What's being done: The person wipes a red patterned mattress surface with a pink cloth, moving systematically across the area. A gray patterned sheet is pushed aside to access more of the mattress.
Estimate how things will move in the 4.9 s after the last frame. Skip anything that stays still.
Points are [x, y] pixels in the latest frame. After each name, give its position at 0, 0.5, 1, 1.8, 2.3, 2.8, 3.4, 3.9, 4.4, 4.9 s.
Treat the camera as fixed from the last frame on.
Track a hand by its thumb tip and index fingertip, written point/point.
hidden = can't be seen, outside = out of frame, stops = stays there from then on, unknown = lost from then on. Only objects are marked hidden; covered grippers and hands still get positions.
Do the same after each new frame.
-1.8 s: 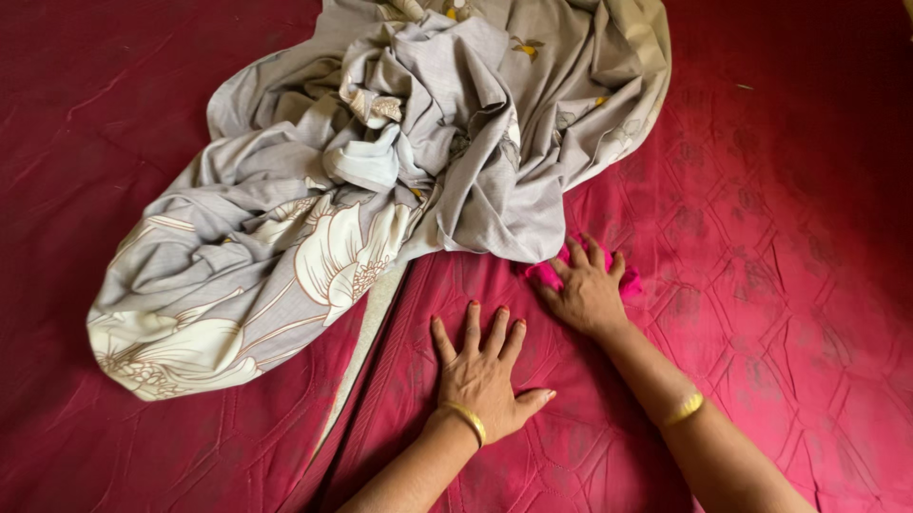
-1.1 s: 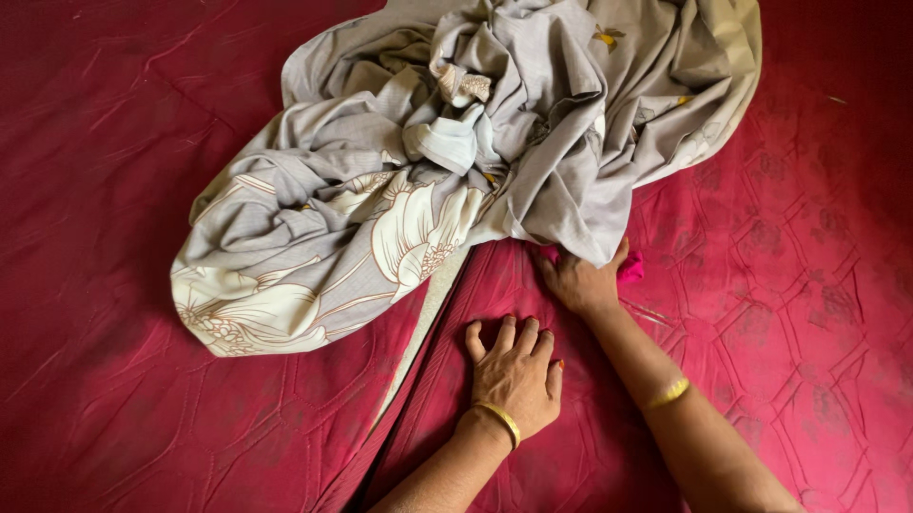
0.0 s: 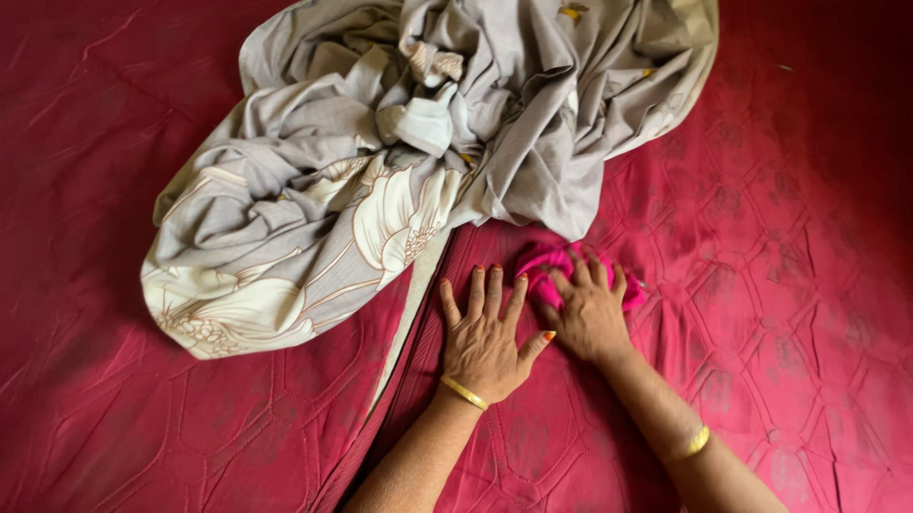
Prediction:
pink cloth: [573, 275] [600, 366] [603, 367] [601, 365] [602, 366] [659, 271] [679, 354] [768, 304] [754, 441] [823, 337]
gray patterned sheet: [428, 143] [428, 143] [477, 86] [533, 54] [517, 73] stops
left hand: [551, 331]/[518, 271] [531, 320]/[503, 270] [400, 149]/[385, 144] [590, 72]/[570, 6] [578, 296]/[545, 265] [598, 332]/[556, 277] [665, 414]/[640, 341] [683, 442]/[674, 365] [703, 409]/[674, 362] [797, 447]/[763, 376]
right hand: [543, 304]/[550, 268] [566, 399]/[567, 363] [565, 403]/[565, 362] [563, 399]/[564, 362] [558, 393]/[560, 353] [627, 290]/[635, 260] [655, 378]/[655, 346] [738, 324]/[751, 291] [719, 454]/[731, 423] [788, 351]/[800, 325]

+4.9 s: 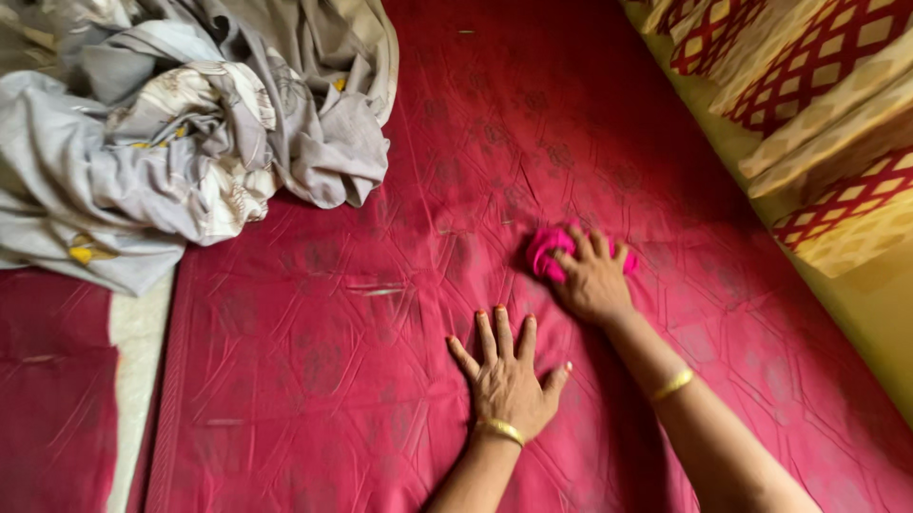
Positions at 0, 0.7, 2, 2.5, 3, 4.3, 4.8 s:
pink cloth: [571, 254] [608, 317] [700, 193] [758, 284] [683, 286] [704, 432] [890, 474]
left hand: [563, 367]/[523, 318] [575, 357]/[541, 329] [581, 315]/[552, 271] [587, 324]/[554, 272] [602, 343]/[578, 280] [585, 430]/[566, 353] [579, 427]/[560, 351]
right hand: [553, 278]/[553, 251] [610, 341]/[598, 311] [675, 212]/[689, 184] [750, 306]/[761, 277] [650, 299]/[662, 273] [675, 455]/[691, 421] [841, 469]/[885, 451]

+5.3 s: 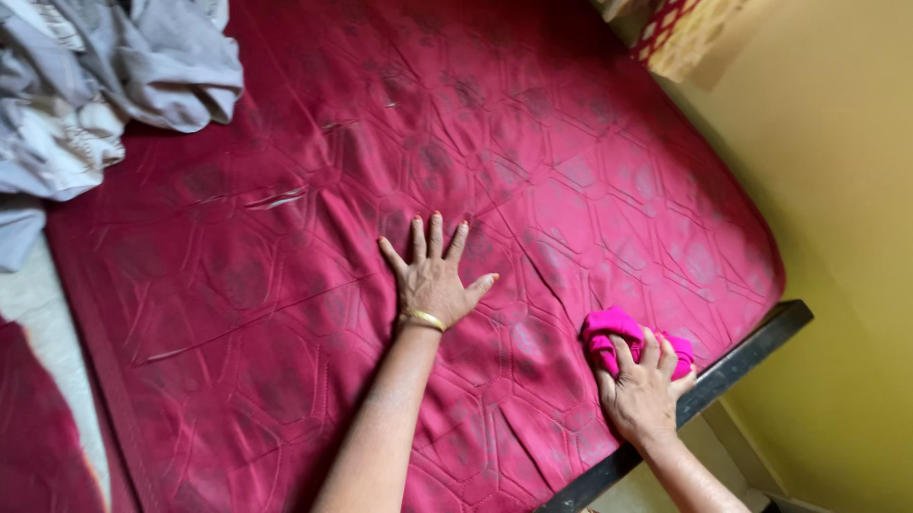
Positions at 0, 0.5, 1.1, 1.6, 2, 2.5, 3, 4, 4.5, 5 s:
pink cloth: [631, 343] [590, 208] [514, 211] [401, 250] [330, 165] [236, 261] [290, 261] [317, 273] [291, 271] [289, 281]
left hand: [494, 278]/[461, 218] [476, 349]/[437, 287] [438, 377]/[386, 315] [352, 328]/[308, 293] [271, 332]/[203, 317] [260, 336]/[194, 319] [259, 336]/[193, 322] [258, 342]/[188, 339] [255, 345]/[190, 344] [260, 348]/[195, 342]
right hand: [605, 371]/[618, 336] [560, 218]/[576, 191] [492, 230]/[500, 201] [384, 288]/[381, 252] [304, 192]/[308, 151] [240, 307]/[213, 269] [286, 307]/[272, 268] [310, 325]/[289, 291] [284, 320]/[268, 288] [278, 328]/[274, 299]

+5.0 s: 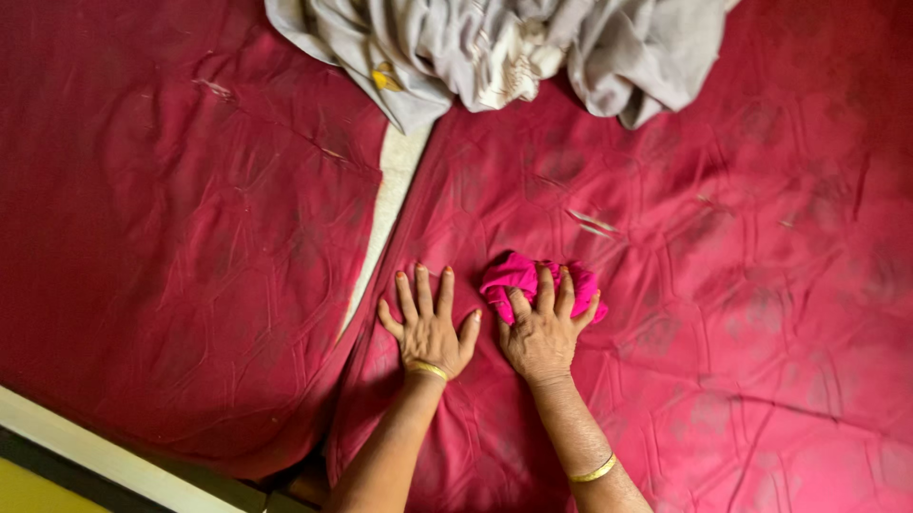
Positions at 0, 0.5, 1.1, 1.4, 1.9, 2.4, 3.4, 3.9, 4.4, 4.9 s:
pink cloth: [536, 289] [673, 411] [616, 437] [679, 495] outside [510, 509] [400, 406] [403, 413] [416, 390] [360, 117]
left hand: [476, 314]/[446, 270] [483, 314]/[447, 268] [500, 337]/[472, 278] [502, 337]/[475, 277] [502, 332]/[472, 275] [500, 337]/[477, 277] [325, 417]/[346, 368] [357, 301]/[355, 274] [300, 326]/[309, 275] [341, 380]/[357, 325]
right hand: [499, 314]/[515, 291] [624, 413]/[648, 404] [571, 423]/[582, 424] [635, 487]/[660, 481] outside [464, 485]/[495, 482] [356, 410]/[384, 391] [364, 414]/[392, 394] [388, 395]/[416, 376] [331, 141]/[339, 114]

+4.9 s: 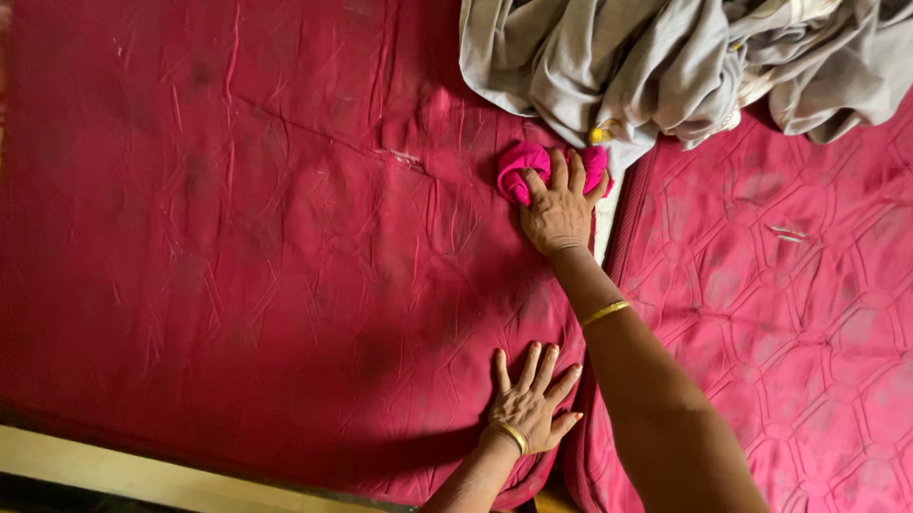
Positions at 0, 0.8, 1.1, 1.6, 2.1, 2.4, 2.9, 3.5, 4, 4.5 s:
pink cloth: [551, 172] [536, 240] [568, 230] [521, 155] [492, 266] [546, 194] [556, 256] [523, 268] [496, 287] [497, 348]
left hand: [576, 420]/[575, 367] [576, 427]/[572, 376] [548, 395]/[542, 348] [455, 197]/[447, 137] [461, 228]/[455, 191] [472, 234]/[461, 190] [486, 271]/[464, 212] [552, 473]/[548, 399] [554, 469]/[562, 416] [458, 355]/[477, 299]
right hand: [520, 199]/[526, 172] [505, 271]/[515, 242] [539, 247]/[553, 224] [469, 178]/[496, 143] [459, 298]/[462, 265] [520, 229]/[530, 195] [520, 280]/[538, 256] [498, 284]/[502, 247] [462, 305]/[463, 274] [491, 352]/[478, 310]

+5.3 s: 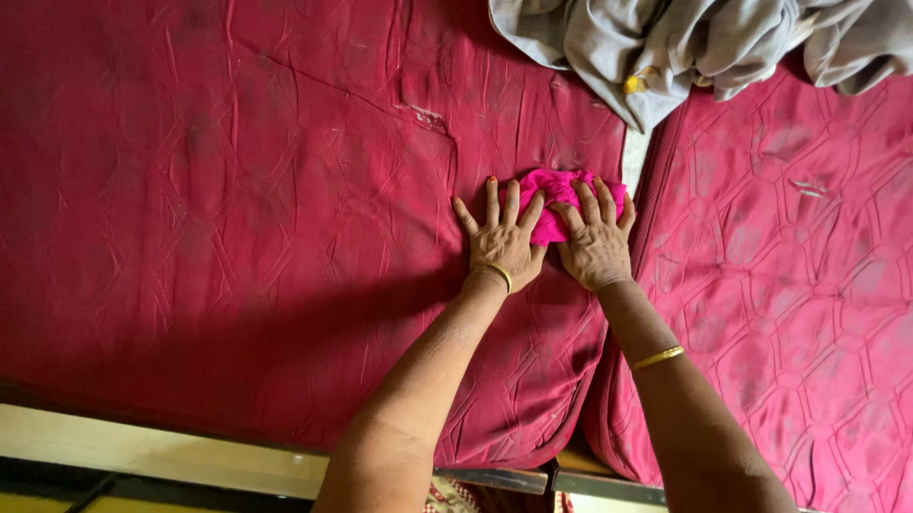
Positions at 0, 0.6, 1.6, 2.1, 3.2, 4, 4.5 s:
pink cloth: [565, 204] [560, 314] [481, 202] [455, 298] [454, 299] [454, 392] [517, 386]
left hand: [542, 248]/[539, 191] [534, 354]/[535, 303] [454, 237]/[460, 193] [434, 336]/[441, 293] [437, 334]/[440, 292] [432, 418]/[441, 385] [494, 421]/[512, 377]
right hand: [561, 243]/[555, 198] [554, 350]/[553, 311] [470, 240]/[475, 200] [451, 337]/[457, 302] [448, 332]/[455, 300] [459, 412]/[462, 371] [519, 418]/[525, 381]

